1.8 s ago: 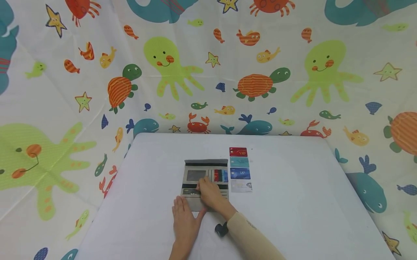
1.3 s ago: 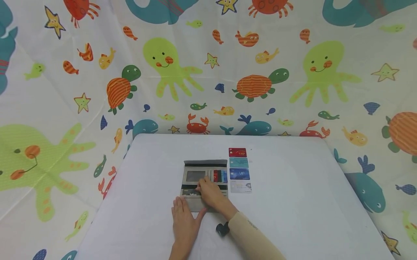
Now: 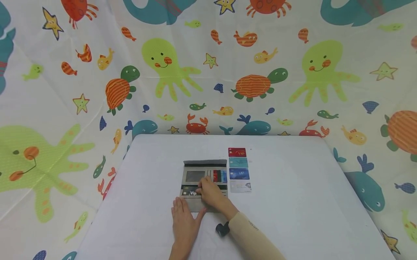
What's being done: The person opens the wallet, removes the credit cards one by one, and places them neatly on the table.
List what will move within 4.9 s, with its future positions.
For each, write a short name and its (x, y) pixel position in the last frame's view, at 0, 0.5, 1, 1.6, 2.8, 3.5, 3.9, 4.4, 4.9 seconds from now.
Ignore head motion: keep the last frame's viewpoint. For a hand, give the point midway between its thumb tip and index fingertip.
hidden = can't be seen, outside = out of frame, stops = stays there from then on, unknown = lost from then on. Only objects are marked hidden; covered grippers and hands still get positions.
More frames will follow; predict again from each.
black VIP card: (191, 191) (192, 191) (191, 191) (192, 190) (193, 189) (193, 188) (193, 187) (195, 185) (205, 180)
right hand: (194, 190) (194, 191) (194, 190) (195, 188) (195, 187) (196, 186) (196, 185) (198, 186) (207, 180)

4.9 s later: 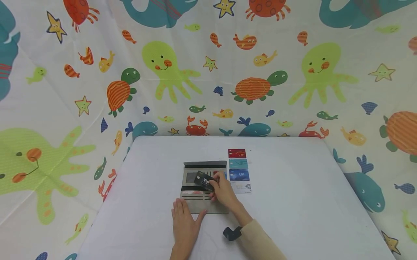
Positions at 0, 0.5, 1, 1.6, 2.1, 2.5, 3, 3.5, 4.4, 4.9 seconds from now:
black VIP card: (205, 181) (221, 179) (232, 182) (240, 192) (241, 201) stops
right hand: (207, 181) (222, 182) (235, 186) (244, 193) (247, 201) (249, 200) (248, 201) (234, 194) (217, 192) (209, 191)

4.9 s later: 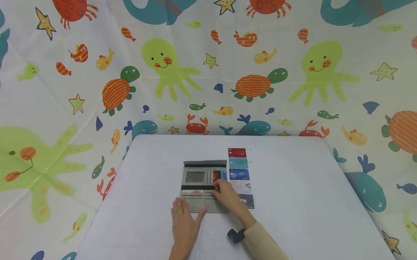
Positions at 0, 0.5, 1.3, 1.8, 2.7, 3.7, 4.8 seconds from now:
right hand: (208, 191) (200, 191) (197, 192) stops

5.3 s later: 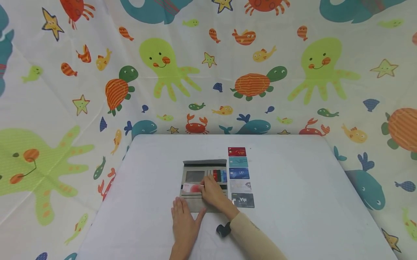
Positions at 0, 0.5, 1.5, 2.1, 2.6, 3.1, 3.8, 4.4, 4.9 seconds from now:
white card with pink-red circles: (193, 188) (193, 187) (194, 185) (195, 183) (206, 175) (220, 166) (236, 156) (253, 155) (256, 155)
right hand: (196, 188) (196, 185) (196, 185) (198, 184) (210, 174) (222, 166) (239, 158) (258, 157) (262, 156)

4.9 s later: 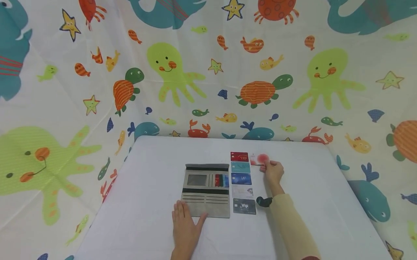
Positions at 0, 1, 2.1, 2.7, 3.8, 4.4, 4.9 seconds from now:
right hand: (265, 161) (264, 161) (263, 162) (243, 164) (216, 175) (213, 178) (212, 180)

